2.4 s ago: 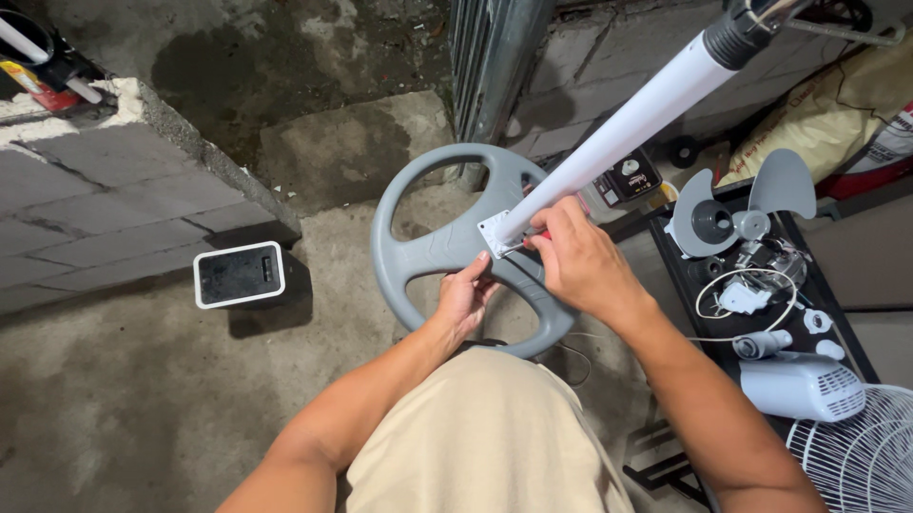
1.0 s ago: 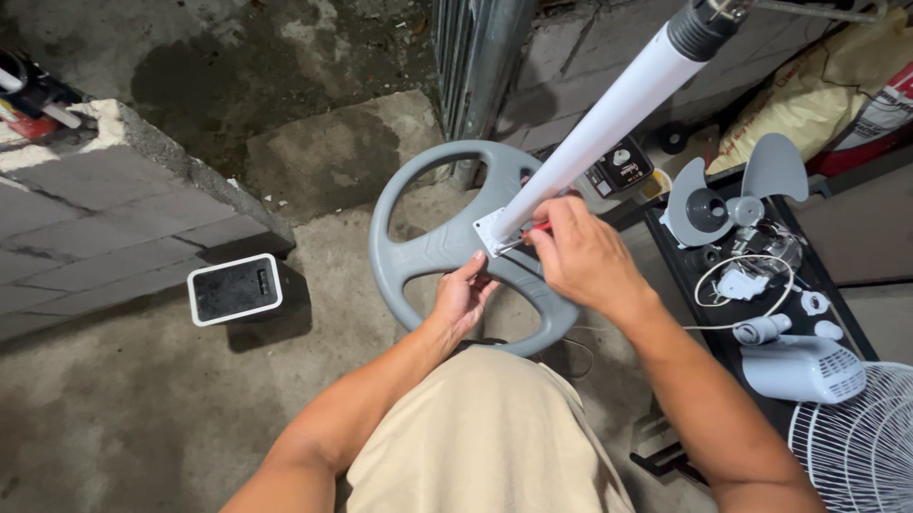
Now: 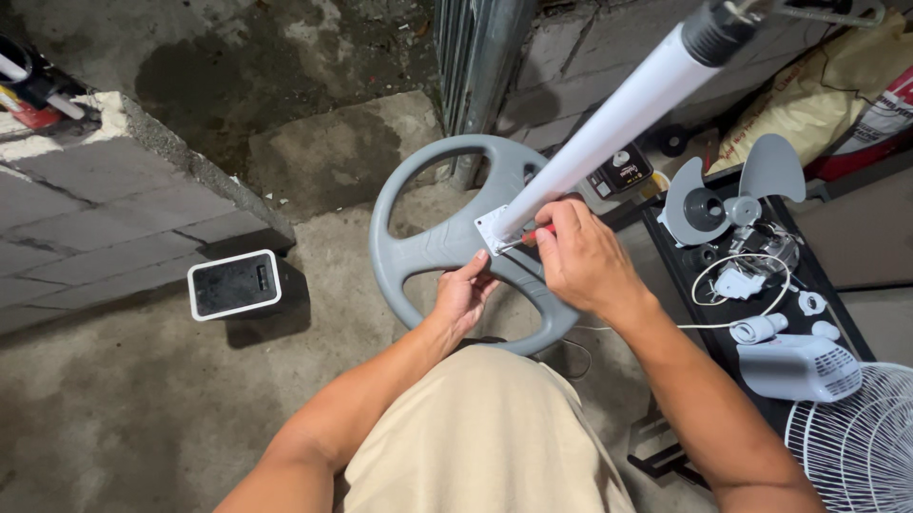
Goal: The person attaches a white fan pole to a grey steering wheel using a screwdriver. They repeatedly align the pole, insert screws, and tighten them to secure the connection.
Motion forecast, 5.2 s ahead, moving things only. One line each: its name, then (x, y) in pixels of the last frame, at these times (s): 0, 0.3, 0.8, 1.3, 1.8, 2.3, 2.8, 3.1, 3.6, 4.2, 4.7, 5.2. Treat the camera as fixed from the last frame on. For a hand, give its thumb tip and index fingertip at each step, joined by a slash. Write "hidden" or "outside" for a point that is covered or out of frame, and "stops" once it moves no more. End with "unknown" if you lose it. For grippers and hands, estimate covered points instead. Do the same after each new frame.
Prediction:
right hand: (539, 234)/(543, 215) (540, 235)/(547, 216) (540, 232)/(544, 215) (528, 232)/(541, 219) (534, 225)/(538, 218) (522, 235)/(533, 216) (531, 242)/(535, 224) (529, 246)/(537, 222) (525, 239)/(529, 217) (521, 236)/(534, 210) (526, 237)/(525, 214) (514, 239)/(519, 211)

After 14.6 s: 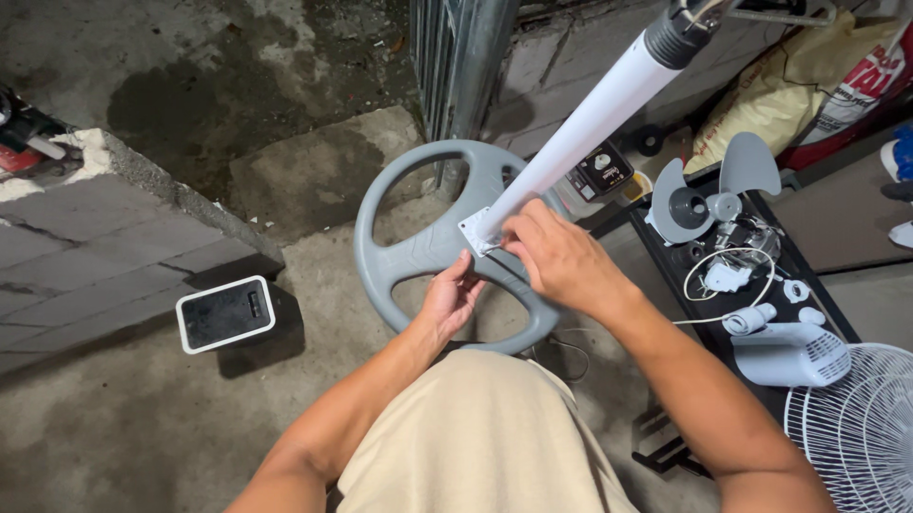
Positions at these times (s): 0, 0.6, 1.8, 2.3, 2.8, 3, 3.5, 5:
grey wheel-shaped fan base with white pole: (469, 238) (471, 238) (459, 246) (456, 247) (455, 246) (461, 246) (495, 253) (473, 238)
red-handled screwdriver: (504, 244) (509, 242) (510, 246) (498, 247) (535, 234) (568, 232) (539, 244) (501, 284)
left hand: (463, 253)/(471, 256) (464, 254)/(473, 257) (459, 257)/(466, 259) (457, 256)/(467, 260) (457, 255)/(463, 256) (459, 253)/(467, 254) (470, 254)/(479, 256) (484, 232)/(477, 208)
right hand: (509, 249)/(510, 231) (509, 253)/(516, 225) (533, 245)/(523, 235) (520, 247)/(523, 239) (564, 239)/(554, 231) (574, 242)/(575, 218) (522, 256)/(535, 209) (505, 292)/(505, 287)

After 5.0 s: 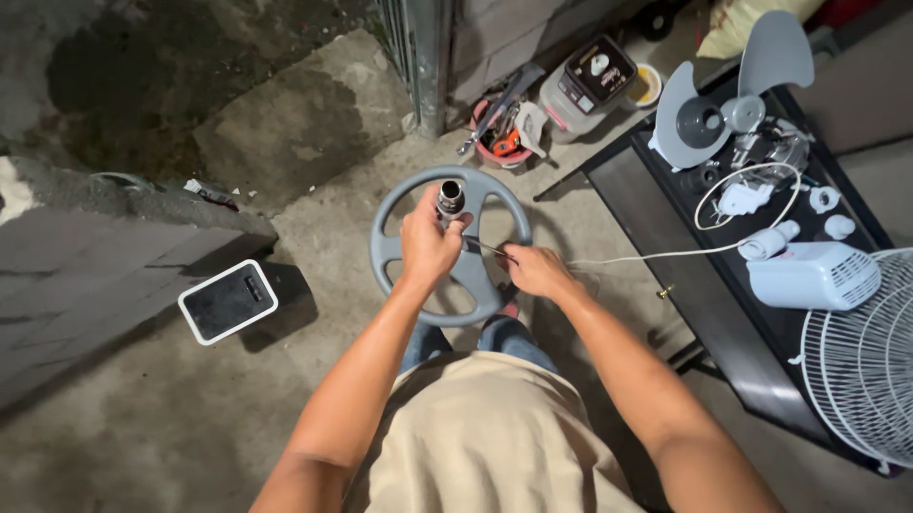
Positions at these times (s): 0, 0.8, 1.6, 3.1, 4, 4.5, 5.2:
grey wheel-shaped fan base with white pole: (451, 242) (437, 227) stops
red-handled screwdriver: (499, 252) (488, 234) (494, 226) (671, 239) (703, 201) (703, 202) (708, 207)
left hand: (466, 217)/(451, 191) (455, 219)/(457, 207) (455, 217)/(455, 204) (642, 211)/(638, 207) (679, 206)/(673, 207) (688, 198)/(683, 200) (681, 181)/(689, 174)
right hand: (505, 261)/(505, 254) (477, 227)/(479, 227) (485, 217)/(485, 218) (677, 208)/(670, 214) (700, 189)/(711, 192) (700, 192)/(703, 199) (700, 179)/(695, 179)

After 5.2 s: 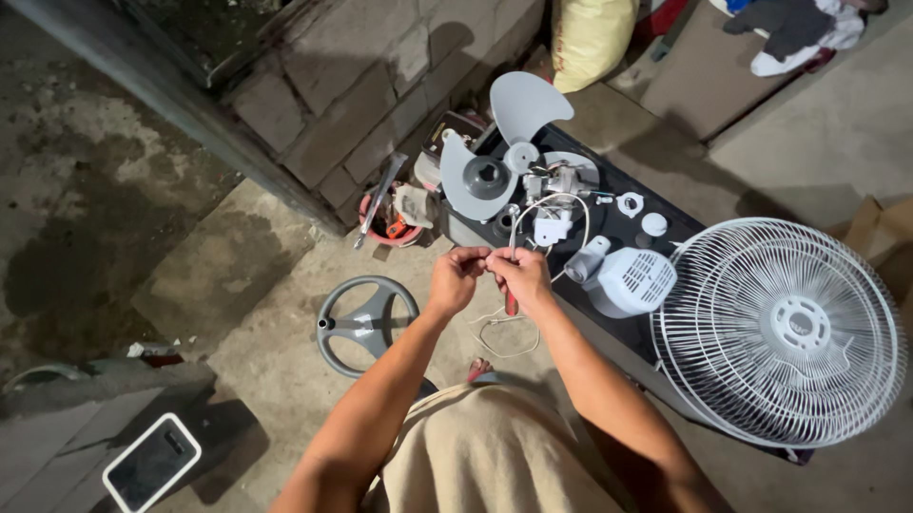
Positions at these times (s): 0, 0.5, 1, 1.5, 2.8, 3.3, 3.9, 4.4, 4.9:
grey wheel-shaped fan base with white pole: (367, 326) (367, 326) (367, 326) (367, 326) (367, 326) (367, 326) (367, 326) (366, 335) (342, 339)
red-handled screwdriver: (511, 282) (469, 295) (456, 302) (454, 298) (348, 356) (350, 347) (369, 342) (366, 340) (358, 333)
left hand: (483, 262)/(488, 253) (440, 284)/(441, 277) (424, 289)/(425, 283) (422, 289)/(426, 286) (303, 366)/(310, 361) (300, 373)/(302, 357) (334, 344)/(325, 343) (349, 334)/(332, 326) (310, 338)/(298, 326)
right hand: (492, 259)/(490, 259) (445, 274)/(447, 282) (429, 285)/(432, 292) (431, 288)/(430, 286) (324, 343)/(323, 345) (333, 338)/(328, 338) (358, 337)/(355, 335) (356, 335)/(353, 334) (340, 336)/(343, 326)

